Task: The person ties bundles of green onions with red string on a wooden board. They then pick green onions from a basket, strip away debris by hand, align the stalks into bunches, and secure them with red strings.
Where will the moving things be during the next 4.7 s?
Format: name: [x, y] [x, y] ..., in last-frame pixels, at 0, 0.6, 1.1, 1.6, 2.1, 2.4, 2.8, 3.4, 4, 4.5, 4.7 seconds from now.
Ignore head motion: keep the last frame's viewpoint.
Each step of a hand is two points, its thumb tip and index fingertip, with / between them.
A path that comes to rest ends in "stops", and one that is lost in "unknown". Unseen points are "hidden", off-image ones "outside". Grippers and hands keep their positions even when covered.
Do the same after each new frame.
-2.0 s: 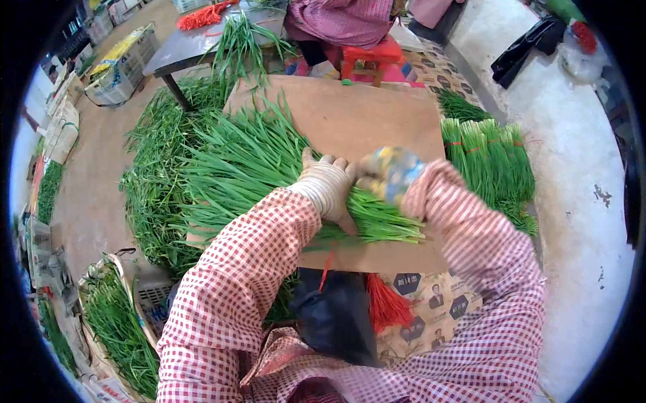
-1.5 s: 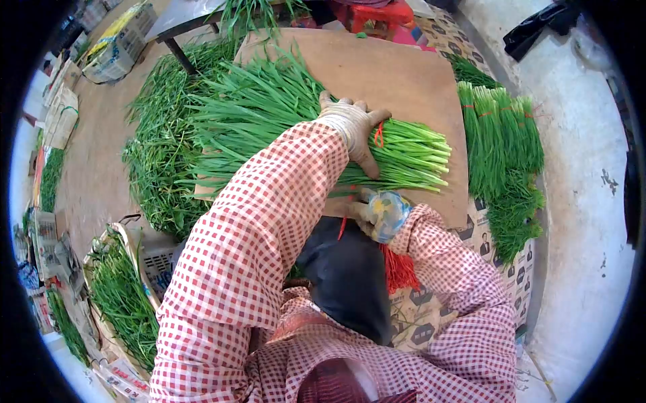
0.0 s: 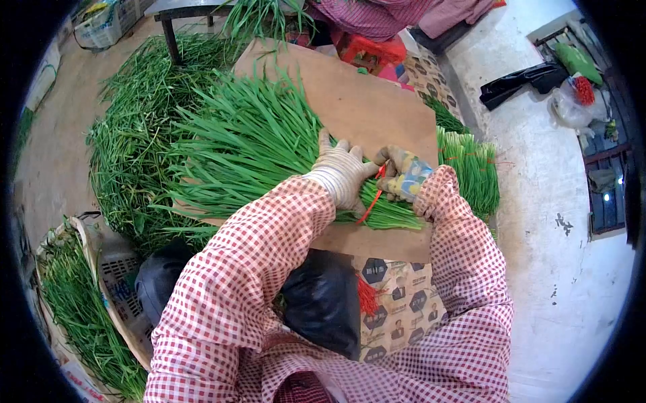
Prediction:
red string: [374, 199] [371, 199] [374, 198] [376, 197] [377, 200] [376, 196] [373, 195] [376, 201] [375, 228] [382, 212] [383, 211]
right hand: [381, 185]/[379, 165] [376, 185]/[379, 174] [379, 188]/[381, 172] [380, 191]/[382, 167] [382, 197]/[380, 163] [383, 192]/[393, 157] [382, 192]/[384, 188] [382, 197]/[380, 189] [387, 223]/[388, 223] [389, 202]/[386, 166] [390, 200]/[389, 167]

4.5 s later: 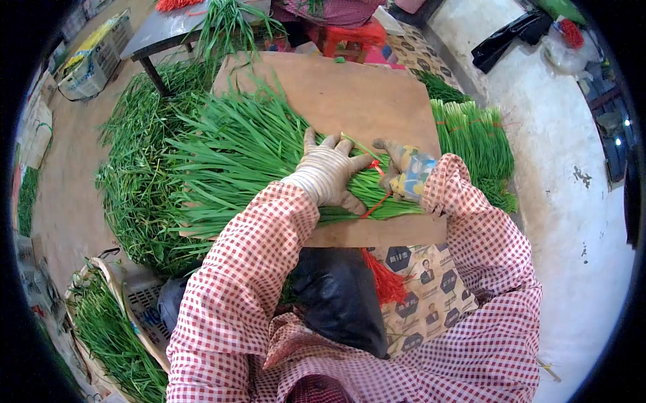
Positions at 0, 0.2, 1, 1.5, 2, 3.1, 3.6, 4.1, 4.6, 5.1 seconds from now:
large bunch of green onions: [291, 169] [289, 169] [288, 170] [292, 165] [305, 172] [337, 179] [340, 172] [328, 215] [417, 122] [300, 195]
red string: [382, 199] [382, 199] [374, 193] [376, 194] [364, 209] [390, 211] [384, 204] [386, 268] [361, 213] [328, 145]
left hand: [356, 215]/[367, 157] [357, 213]/[369, 155] [357, 213]/[366, 151] [357, 214]/[369, 142] [353, 206]/[373, 153] [298, 173]/[329, 133] [361, 265]/[356, 254] [368, 269]/[363, 234] [384, 193]/[352, 142] [342, 211]/[356, 207]
right hand: [386, 188]/[377, 152] [387, 186]/[381, 151] [370, 171]/[370, 164] [384, 186]/[384, 182] [357, 262]/[362, 246] [424, 156]/[415, 169] [392, 172]/[384, 174] [363, 280]/[364, 226] [396, 176]/[385, 113] [311, 193]/[308, 121]

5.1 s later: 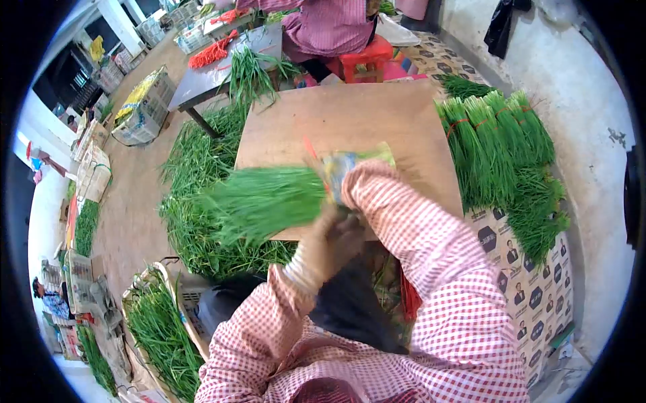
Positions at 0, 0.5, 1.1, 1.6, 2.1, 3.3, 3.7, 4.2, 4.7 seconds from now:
large bunch of green onions: [298, 193] [274, 186] [278, 192] [281, 189] [291, 183] [292, 192] [288, 198] [277, 197] [280, 204]
red string: [313, 153] [331, 169] [329, 175] [327, 170] [325, 166] [339, 168] [335, 184] stops
left hand: [327, 200]/[349, 201] [331, 185]/[315, 138] [333, 208]/[309, 157] [326, 210]/[310, 153] [316, 217]/[314, 154] [344, 215]/[330, 160] [333, 218]/[322, 158] [316, 221]/[304, 164] [344, 214]/[311, 174]
right hand: [307, 191]/[300, 139] [369, 211]/[368, 146] [377, 195]/[359, 144] [352, 198]/[355, 188] [410, 312]/[407, 306] [402, 143]/[389, 140] [370, 158]/[352, 136] [375, 219]/[356, 158] [379, 194]/[349, 154]

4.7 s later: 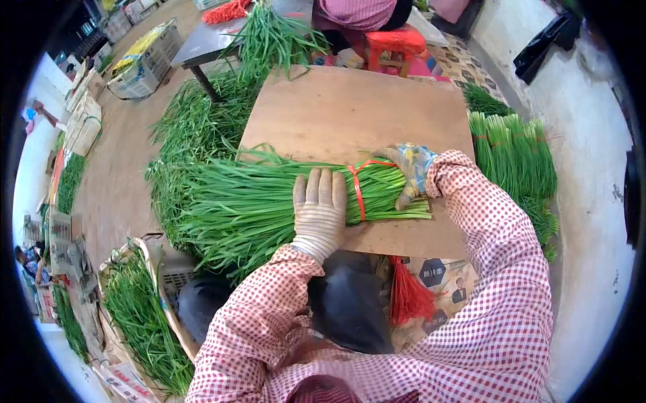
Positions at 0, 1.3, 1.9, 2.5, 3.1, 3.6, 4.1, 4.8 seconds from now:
large bunch of green onions: [293, 198] [308, 202] [507, 229] [441, 343] hidden hidden hidden hidden
red string: [357, 187] [361, 207] [479, 264] [478, 310] hidden hidden hidden hidden
left hand: [364, 221]/[337, 171] [358, 227]/[362, 174] [504, 276]/[506, 199] [454, 290]/[475, 261] [441, 252]/[471, 226] [446, 246]/[477, 228] [447, 246]/[478, 228] [368, 246]/[380, 209]
right hand: [405, 207]/[378, 154] [354, 248]/[353, 251] [432, 309]/[481, 250] [454, 345]/[455, 330] [469, 301]/[468, 304] [408, 330]/[407, 329] [410, 334]/[407, 337] [455, 276]/[453, 264]

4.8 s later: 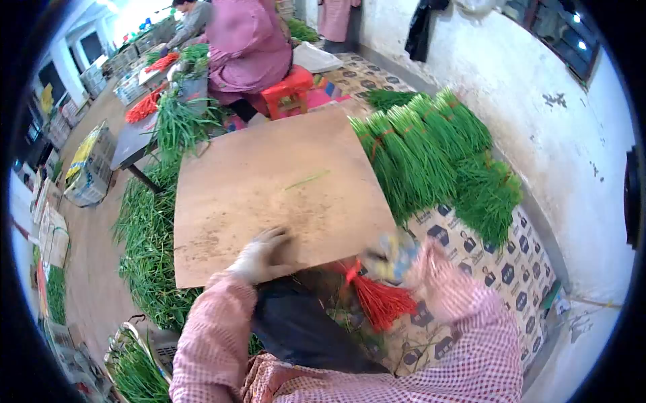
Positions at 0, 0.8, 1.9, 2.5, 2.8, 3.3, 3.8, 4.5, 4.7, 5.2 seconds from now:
red string: [353, 270] [294, 209] hidden hidden hidden hidden hidden hidden hidden [187, 309]
handful of green onions: hidden hidden outside outside outside outside outside [119, 301] [126, 315] outside
left hand: [290, 268]/[287, 235] outside outside outside outside outside outside/[148, 402] outside outside/[181, 386] outside/[139, 382]
right hand: [367, 263]/[364, 254] [260, 230]/[262, 198] outside outside outside outside outside [81, 249]/[74, 225] [90, 271]/[80, 250] outside

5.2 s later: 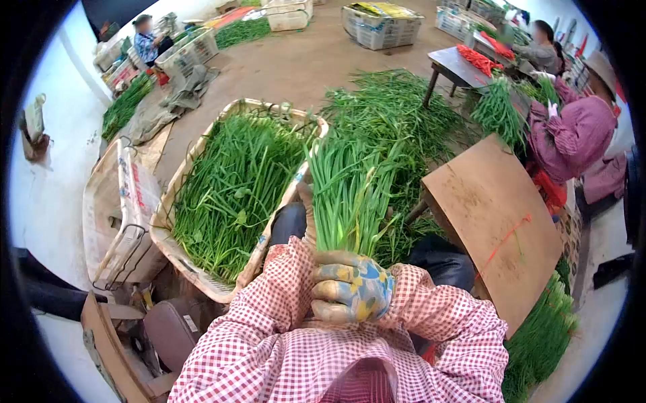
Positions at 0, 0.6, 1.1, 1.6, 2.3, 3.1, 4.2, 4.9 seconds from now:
handful of green onions: [348, 207] [444, 145] [517, 129] [520, 106] [342, 199] [321, 266] [335, 266] [334, 262]
loose green leaf scraps: hidden hidden hidden hidden hidden hidden [444, 172] [434, 189]
left hand: [306, 179]/[349, 169] [446, 189]/[456, 162] [509, 187]/[510, 146] [367, 177]/[376, 156] [337, 230]/[350, 220] [311, 318]/[325, 294] [324, 313]/[330, 292] [321, 300]/[330, 283]
right hand: [332, 309]/[319, 300] [468, 138]/[464, 116] [515, 151]/[511, 123] [496, 121]/[506, 103] [375, 274]/[368, 242] [481, 206]/[474, 204] [434, 190]/[434, 180] [424, 196]/[419, 197]

